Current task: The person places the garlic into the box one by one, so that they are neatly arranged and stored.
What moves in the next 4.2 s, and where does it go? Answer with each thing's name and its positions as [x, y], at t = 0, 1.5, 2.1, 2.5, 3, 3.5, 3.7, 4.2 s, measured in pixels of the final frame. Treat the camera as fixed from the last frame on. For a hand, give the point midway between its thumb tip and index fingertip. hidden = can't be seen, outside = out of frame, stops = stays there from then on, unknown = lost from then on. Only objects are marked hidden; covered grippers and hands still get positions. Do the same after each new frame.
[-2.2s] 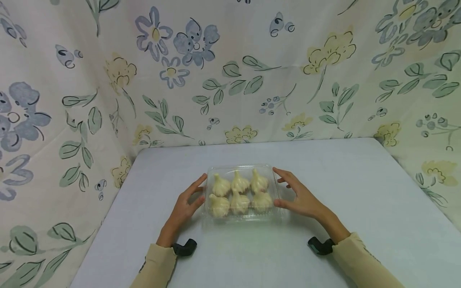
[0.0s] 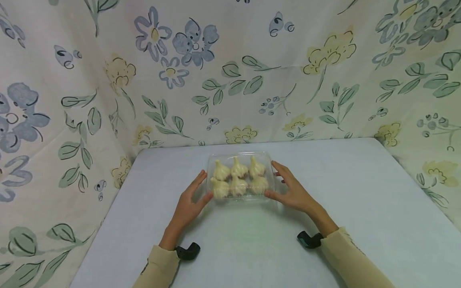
left hand: [208, 184] [204, 193] stops
right hand: [268, 178] [273, 184] [273, 186] stops

